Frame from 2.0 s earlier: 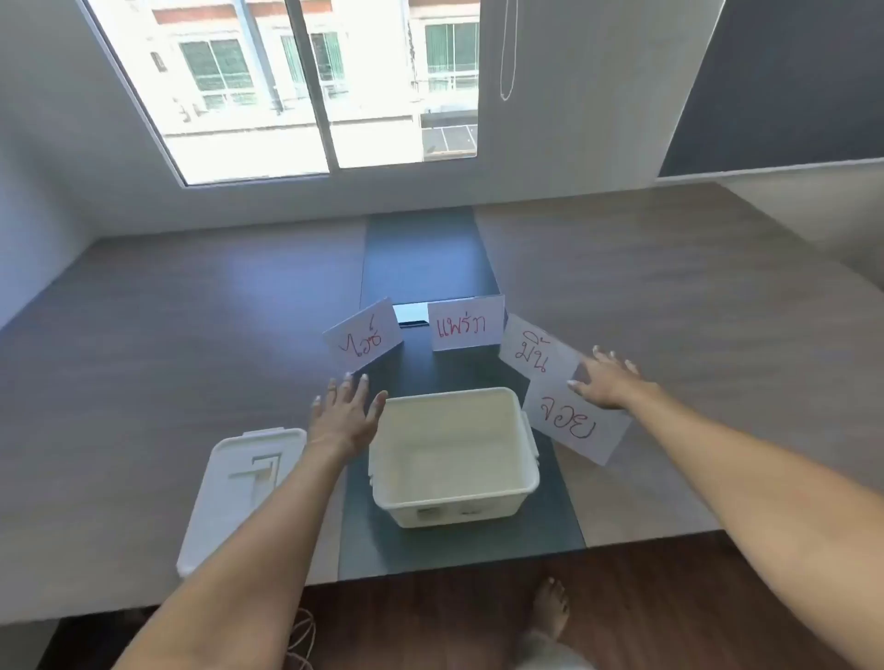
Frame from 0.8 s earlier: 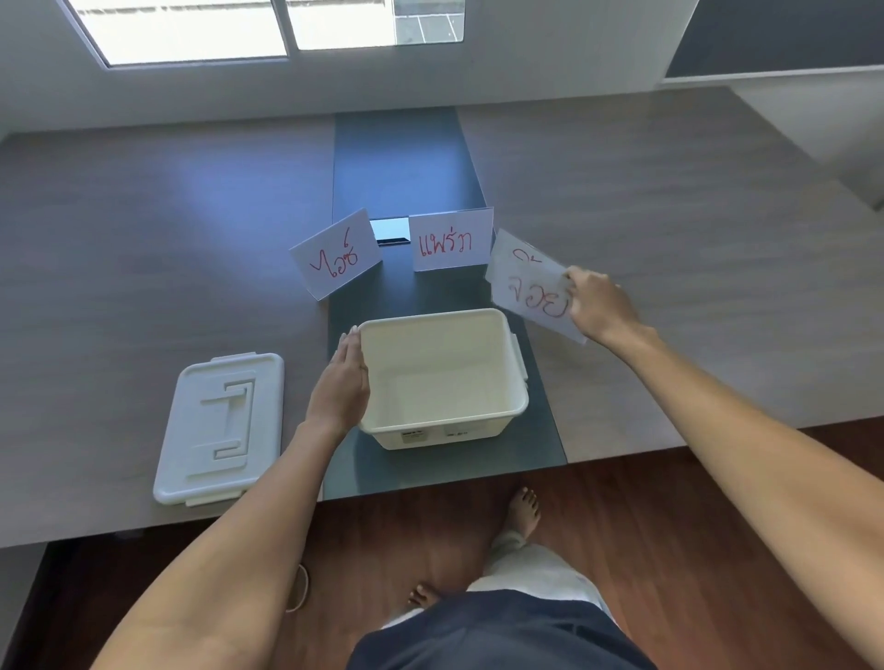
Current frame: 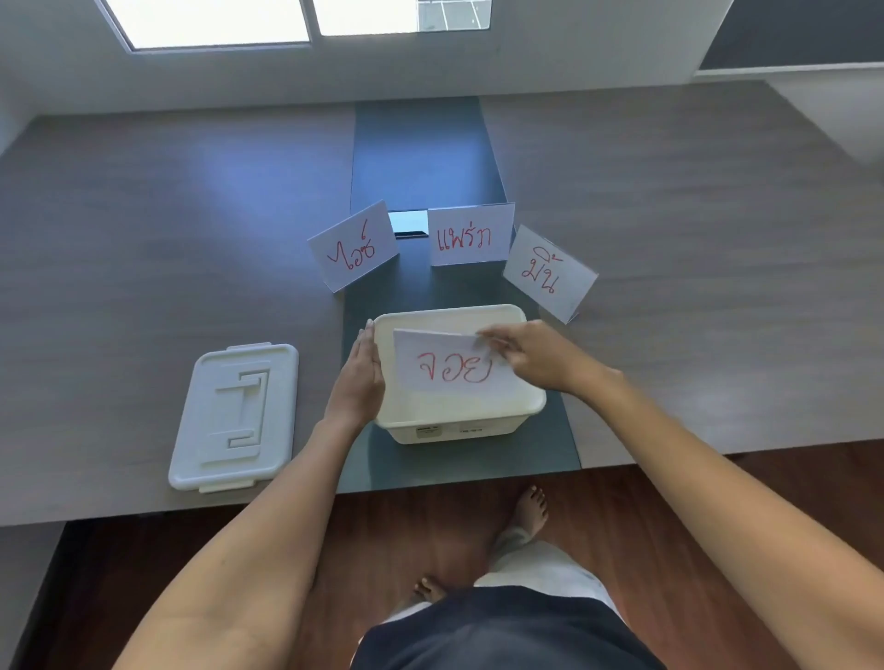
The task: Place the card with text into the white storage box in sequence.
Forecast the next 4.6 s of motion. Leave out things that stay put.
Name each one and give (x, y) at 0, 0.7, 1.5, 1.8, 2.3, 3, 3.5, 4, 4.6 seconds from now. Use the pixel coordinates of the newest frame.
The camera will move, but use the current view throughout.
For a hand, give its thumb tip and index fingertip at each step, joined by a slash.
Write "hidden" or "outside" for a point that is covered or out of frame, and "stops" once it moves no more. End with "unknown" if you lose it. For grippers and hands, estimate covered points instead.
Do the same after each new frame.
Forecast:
white card with red text จอย: (450, 365) (449, 358) (459, 412) (459, 412) (459, 412) hidden hidden hidden hidden
white card with red text มิ้น: (548, 273) (548, 273) (547, 265) (549, 267) (515, 224) (465, 367) (453, 406) stops
right hand: (498, 345)/(479, 333) (490, 348)/(475, 346) (578, 282)/(582, 265) (583, 284)/(579, 282) (569, 225)/(561, 222) (528, 349)/(514, 337) (512, 398)/(494, 394) (502, 288)/(488, 283) (479, 209)/(478, 197)

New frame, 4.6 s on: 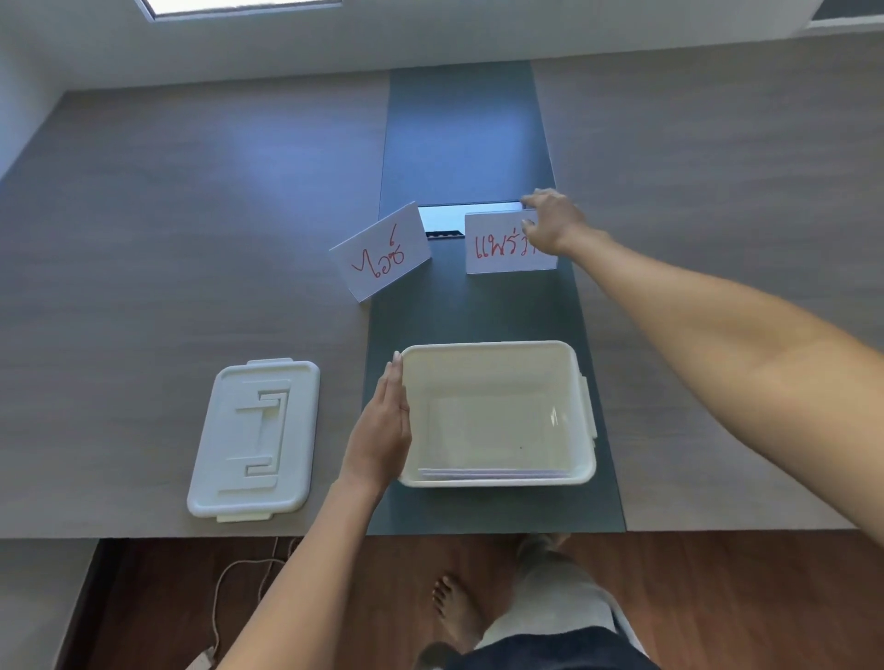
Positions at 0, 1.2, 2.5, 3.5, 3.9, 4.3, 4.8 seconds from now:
white card with red text แพร่วา: (508, 242) (524, 231) (479, 473) (492, 466) stops
white card with red text ไอซ์: (380, 253) (380, 253) (380, 253) (380, 253) (380, 253) (395, 251) (414, 241)
right hand: (526, 222)/(526, 204) (558, 204)/(553, 199) (530, 461)/(508, 457) (447, 252)/(434, 229) (407, 231)/(400, 198) (429, 222)/(413, 211) (463, 214)/(438, 220)

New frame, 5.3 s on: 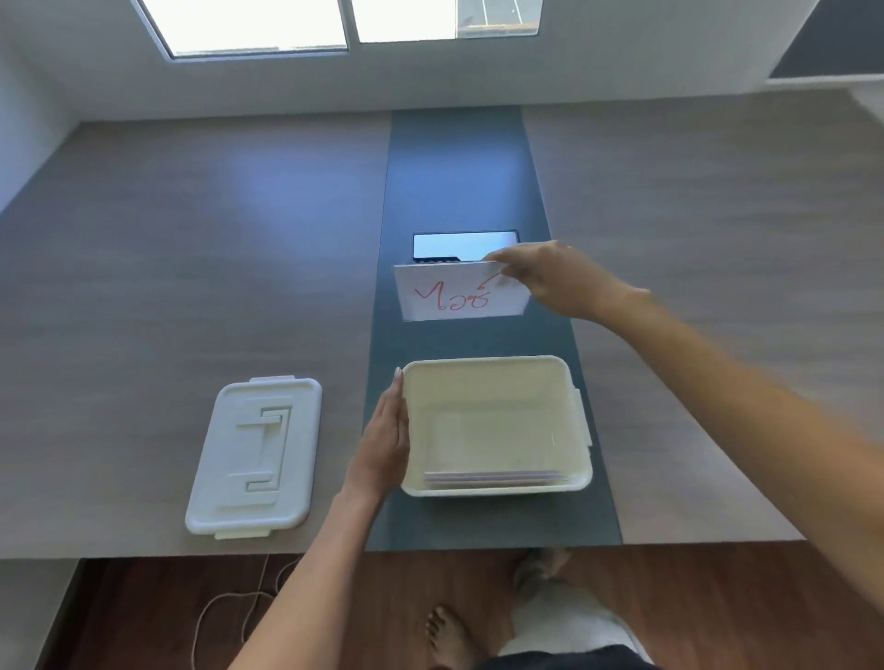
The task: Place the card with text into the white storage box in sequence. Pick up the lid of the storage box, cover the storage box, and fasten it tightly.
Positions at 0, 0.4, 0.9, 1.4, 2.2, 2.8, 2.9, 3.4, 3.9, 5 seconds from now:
white card with red text ไอซ์: (461, 290) (490, 384) (486, 461) (480, 469) (494, 465) stops
white storage box lid with handle: (256, 455) (256, 455) (256, 455) (256, 455) (256, 455) (256, 455) (256, 455) (262, 453) (261, 449) (340, 355)
left hand: (408, 401)/(401, 369) (406, 399)/(402, 370) (405, 399)/(402, 370) (407, 399)/(400, 369) (317, 411)/(298, 382) (229, 504)/(194, 502) (229, 511)/(195, 512) (227, 529)/(231, 528) (238, 539)/(230, 532) (255, 417)/(252, 413)
right hand: (513, 266)/(490, 260) (547, 379)/(531, 364) (539, 452)/(513, 441) (528, 455)/(504, 450) (392, 354)/(383, 327) (281, 400)/(269, 376) (278, 404)/(268, 378) (277, 390)/(279, 374) (297, 373)/(295, 375) (412, 309)/(418, 311)

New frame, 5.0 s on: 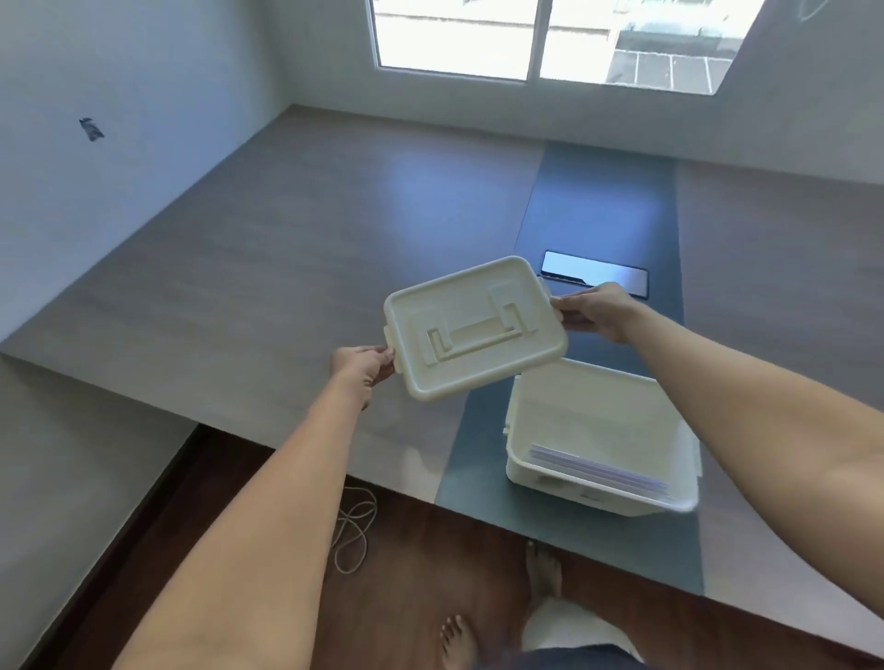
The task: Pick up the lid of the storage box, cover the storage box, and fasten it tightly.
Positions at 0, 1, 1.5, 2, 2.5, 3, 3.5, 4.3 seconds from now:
white storage box lid with handle: (475, 327) (596, 413) (599, 422) (597, 425) (591, 416) (585, 414) (587, 392) (592, 340)
white plastic storage box: (602, 438) (602, 438) (602, 438) (602, 438) (602, 438) (576, 452) (578, 427) (583, 375)
left hand: (397, 357)/(395, 353) (505, 398)/(498, 395) (509, 399)/(508, 397) (507, 403)/(506, 401) (504, 386)/(500, 388) (513, 384)/(499, 384) (518, 367)/(508, 367) (524, 321)/(516, 321)
right hand: (551, 303)/(553, 308) (687, 426)/(688, 436) (692, 440)/(693, 450) (690, 443)/(689, 453) (683, 436)/(672, 442) (661, 419)/(672, 420) (667, 402)/(683, 395) (680, 346)/(688, 340)

